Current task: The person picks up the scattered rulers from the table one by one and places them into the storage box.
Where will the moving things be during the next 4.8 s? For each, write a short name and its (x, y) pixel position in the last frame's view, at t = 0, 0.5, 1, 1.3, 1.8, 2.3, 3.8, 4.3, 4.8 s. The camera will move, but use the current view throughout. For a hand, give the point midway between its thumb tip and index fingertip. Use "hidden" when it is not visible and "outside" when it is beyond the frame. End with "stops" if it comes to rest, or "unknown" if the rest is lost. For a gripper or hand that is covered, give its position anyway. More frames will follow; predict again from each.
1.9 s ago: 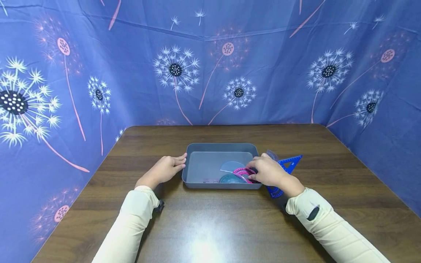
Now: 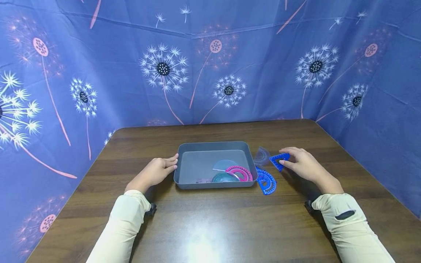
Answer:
blue triangular set square: (280, 161) (280, 161) (283, 165) (283, 165) (289, 174) (290, 181) (290, 183) (290, 183) (289, 179)
right hand: (285, 157) (283, 170) (289, 177) (286, 170) (289, 171) (291, 174) (291, 180) (289, 179) (291, 173)

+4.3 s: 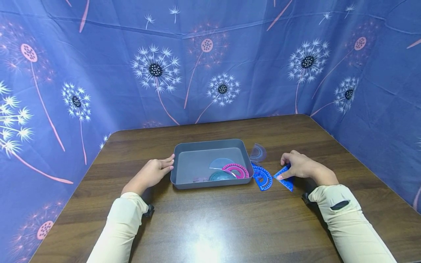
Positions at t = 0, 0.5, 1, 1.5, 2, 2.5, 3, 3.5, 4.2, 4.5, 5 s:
blue triangular set square: (284, 178) (283, 174) (279, 160) (272, 150) (255, 153) (232, 166) (229, 170) (224, 170) stops
right hand: (285, 174) (286, 169) (289, 151) (286, 143) (267, 146) (240, 155) (231, 167) (223, 172) (217, 173) (219, 174) (224, 170)

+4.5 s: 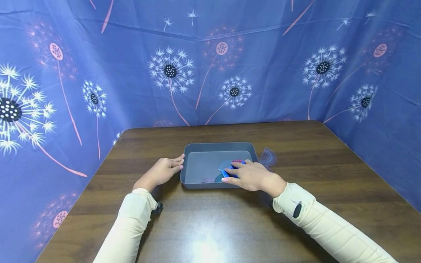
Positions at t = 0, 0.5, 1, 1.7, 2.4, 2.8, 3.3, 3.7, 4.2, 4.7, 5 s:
clear protractor: hidden hidden hidden hidden (277, 181) (279, 179) (280, 179) (281, 177) (280, 176) stops
blue protractor: (274, 187) (274, 187) (274, 187) (274, 187) (280, 183) (285, 182) (285, 183) (286, 182) (286, 183) stops
right hand: (228, 176) (233, 172) (251, 172) (273, 175) (276, 181) (277, 178) (278, 177) (278, 177) (278, 176) (280, 174) (280, 173)

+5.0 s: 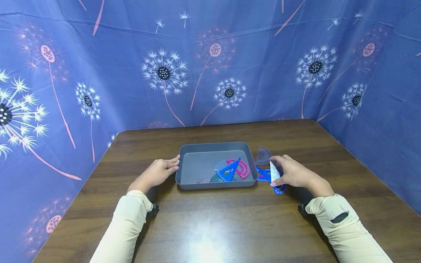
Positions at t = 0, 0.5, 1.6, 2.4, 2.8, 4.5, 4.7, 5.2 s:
clear protractor: (276, 173) (278, 172) (273, 158) (244, 170) (237, 173) (232, 172) stops
right hand: (274, 173) (276, 167) (286, 148) (257, 169) (250, 177) (255, 176) (260, 173) (272, 169)

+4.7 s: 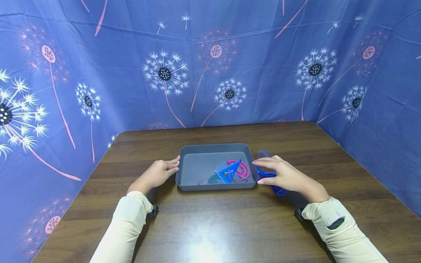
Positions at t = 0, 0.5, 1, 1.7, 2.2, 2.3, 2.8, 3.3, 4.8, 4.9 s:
right hand: (261, 174) (273, 171) (277, 179) (275, 185) (276, 184) (276, 184) (277, 184) (277, 182) (279, 174) (280, 174)

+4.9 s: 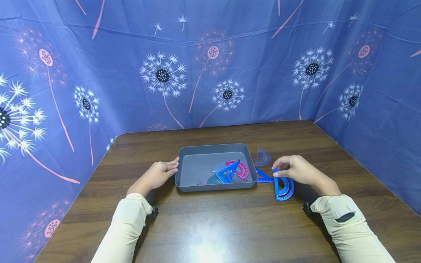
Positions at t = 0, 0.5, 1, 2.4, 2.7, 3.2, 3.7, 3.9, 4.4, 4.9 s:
blue protractor: (284, 186) (285, 187) (278, 168) (215, 177) (212, 178) (205, 176) stops
right hand: (279, 174) (287, 173) (290, 157) (227, 172) (222, 174) (215, 184) (214, 185) (214, 185) (215, 182) (236, 172)

